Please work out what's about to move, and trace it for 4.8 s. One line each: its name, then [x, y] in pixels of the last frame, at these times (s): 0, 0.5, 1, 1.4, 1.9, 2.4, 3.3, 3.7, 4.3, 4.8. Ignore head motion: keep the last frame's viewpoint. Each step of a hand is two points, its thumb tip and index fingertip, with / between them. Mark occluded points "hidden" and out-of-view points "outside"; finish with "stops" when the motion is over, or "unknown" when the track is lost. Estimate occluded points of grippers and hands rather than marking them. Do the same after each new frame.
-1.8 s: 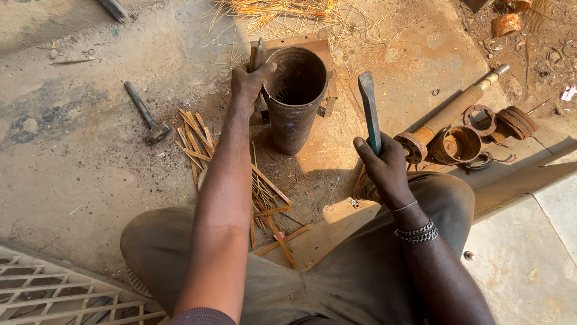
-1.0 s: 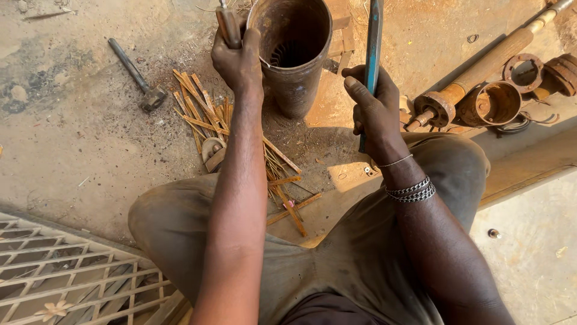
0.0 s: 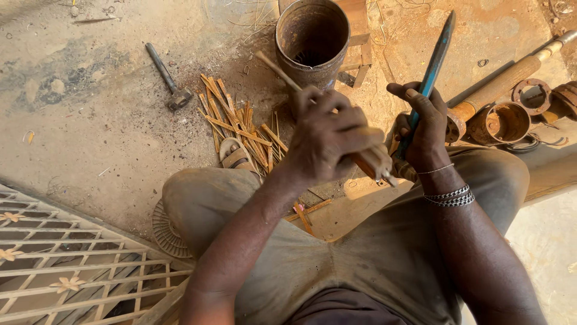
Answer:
blue flat metal chisel: [429, 81] [417, 132] [362, 187] [364, 189] [359, 148] [364, 211] [363, 161] [374, 152] [350, 185] [367, 148]
long screwdriver with wooden handle: [325, 117] [323, 85] [322, 83] [320, 82] [316, 79] [315, 78] [316, 78] [318, 81] [312, 86] [313, 86]
left hand: [375, 148]/[370, 137] [363, 131]/[339, 123] [357, 134]/[337, 125] [355, 129]/[335, 123] [346, 127]/[330, 125] [336, 118]/[330, 122] [345, 117]/[334, 121] [350, 128]/[334, 122] [341, 117]/[333, 123] [346, 121]/[334, 124]
right hand: [413, 92]/[410, 89] [411, 152]/[405, 142] [368, 196]/[373, 178] [370, 191]/[377, 179] [374, 162]/[390, 166] [369, 198]/[380, 187] [369, 167]/[388, 167] [379, 161]/[389, 159] [363, 184]/[376, 172] [379, 160]/[396, 156]

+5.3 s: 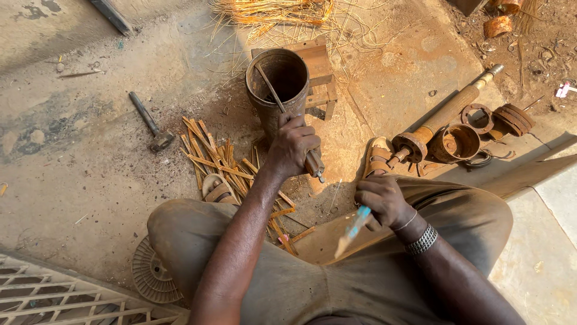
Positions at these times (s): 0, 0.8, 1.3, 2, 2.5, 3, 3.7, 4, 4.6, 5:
blue flat metal chisel: [356, 226] [349, 184] [347, 190] [363, 182] [339, 180] [334, 186] [335, 199] [334, 203] [339, 201] [334, 184]
long screwdriver with wooden handle: [288, 120] [294, 117] [300, 113] [299, 114] [301, 110] [295, 113] stops
left hand: [317, 147]/[309, 151] [329, 137]/[324, 145] [340, 138]/[329, 141] [328, 140]/[321, 145] [319, 144]/[312, 149] [315, 148]/[310, 154] [316, 155]/[303, 152] [316, 152]/[303, 151] [317, 148]/[304, 150] [320, 148]/[307, 150]
right hand: [355, 216]/[361, 206] [348, 192]/[363, 188] [341, 208]/[329, 216] [356, 192]/[344, 198] [345, 196]/[350, 186] [339, 199]/[347, 189] [340, 211]/[352, 202] [341, 214]/[349, 202] [339, 203]/[349, 191] [345, 194]/[358, 189]

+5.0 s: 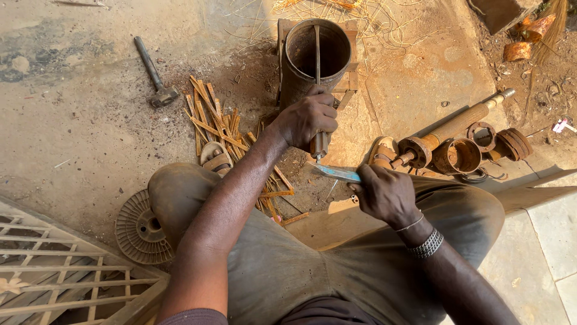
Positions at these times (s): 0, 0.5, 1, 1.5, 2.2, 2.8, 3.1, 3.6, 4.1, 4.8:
blue flat metal chisel: [343, 174] [348, 235] [340, 190] [339, 169] [339, 202] [332, 206] [349, 195] [337, 179] [348, 224] [345, 167]
right hand: [352, 186]/[365, 183] [349, 204]/[356, 192] [345, 187]/[358, 181] [344, 184]/[361, 183] [341, 194]/[356, 186] [340, 200]/[354, 190] [347, 190]/[363, 184] [349, 190]/[362, 184] [346, 193]/[361, 188] [347, 182]/[364, 179]

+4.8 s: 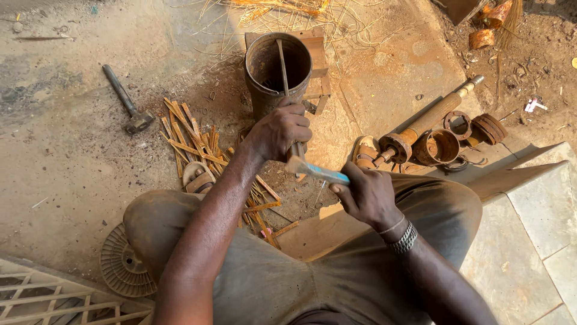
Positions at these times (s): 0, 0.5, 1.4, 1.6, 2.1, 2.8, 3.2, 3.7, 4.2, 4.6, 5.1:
blue flat metal chisel: [325, 173] [331, 217] [339, 229] [351, 206] [317, 181] [331, 174] [358, 217] [320, 174] [334, 228] [319, 168] [341, 237]
left hand: [309, 145]/[296, 145] [307, 141]/[297, 143] [311, 138]/[297, 144] [303, 141]/[296, 145] [303, 139]/[297, 143] [308, 137]/[295, 142] [307, 135]/[300, 143] [305, 141]/[297, 144] [307, 132]/[299, 142] [302, 137]/[293, 145] [303, 142]/[295, 145]
right hand: [328, 188]/[345, 183] [327, 190]/[348, 186] [327, 204]/[342, 192] [342, 197]/[352, 186] [326, 197]/[342, 188] [336, 183]/[354, 178] [340, 205]/[354, 193] [328, 189]/[347, 186] [326, 208]/[338, 193] [330, 188]/[348, 183] [329, 214]/[343, 201]

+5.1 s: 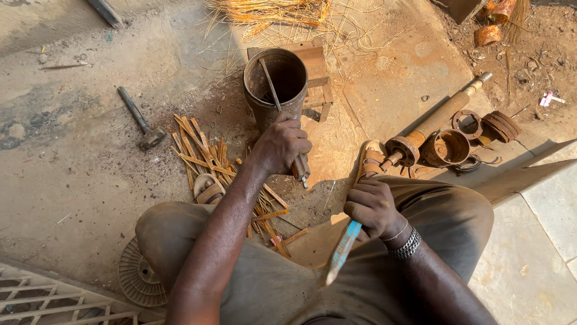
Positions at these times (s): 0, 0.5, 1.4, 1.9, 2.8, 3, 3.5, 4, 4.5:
blue flat metal chisel: [347, 244] [321, 202] [335, 187] [358, 233] [361, 247] [345, 207] [335, 192] [364, 243] [334, 183]
long screwdriver with wooden handle: [283, 121] [293, 118] [299, 113] [307, 115] [309, 118] [308, 116] [305, 115] stops
left hand: [307, 150]/[299, 153] [317, 142]/[309, 148] [325, 146]/[315, 151] [326, 158]/[319, 153] [324, 158]/[318, 154] [325, 156]/[317, 155] [329, 153]/[316, 154] [325, 152]/[313, 151] [326, 146]/[314, 149]
right hand: [334, 221]/[348, 207] [334, 205]/[347, 196] [344, 197]/[364, 194] [343, 209]/[358, 200] [343, 218]/[355, 203] [343, 201]/[358, 191] [344, 201]/[359, 195] [345, 224]/[355, 206] [339, 195]/[354, 190]

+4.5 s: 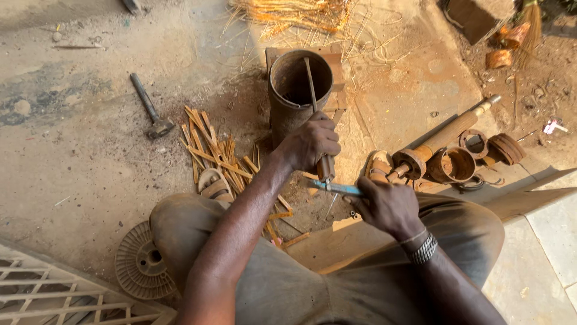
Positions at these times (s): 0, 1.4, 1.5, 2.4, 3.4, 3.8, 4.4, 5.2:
blue flat metal chisel: [343, 189] [376, 148] [355, 165] [322, 224] [338, 229] [355, 240] [348, 248] [336, 218]
left hand: [338, 152]/[326, 154] [325, 154]/[335, 153] [317, 154]/[323, 154] [316, 158]/[330, 154] [328, 152]/[334, 151] [333, 153]/[333, 151] [334, 146]/[335, 150] [337, 151]/[336, 155]
right hand: [347, 202]/[362, 198] [372, 170]/[371, 177] [354, 184]/[359, 176] [330, 228]/[327, 208] [336, 217]/[347, 206] [352, 210]/[358, 203] [345, 222]/[351, 213] [344, 222]/[356, 208]

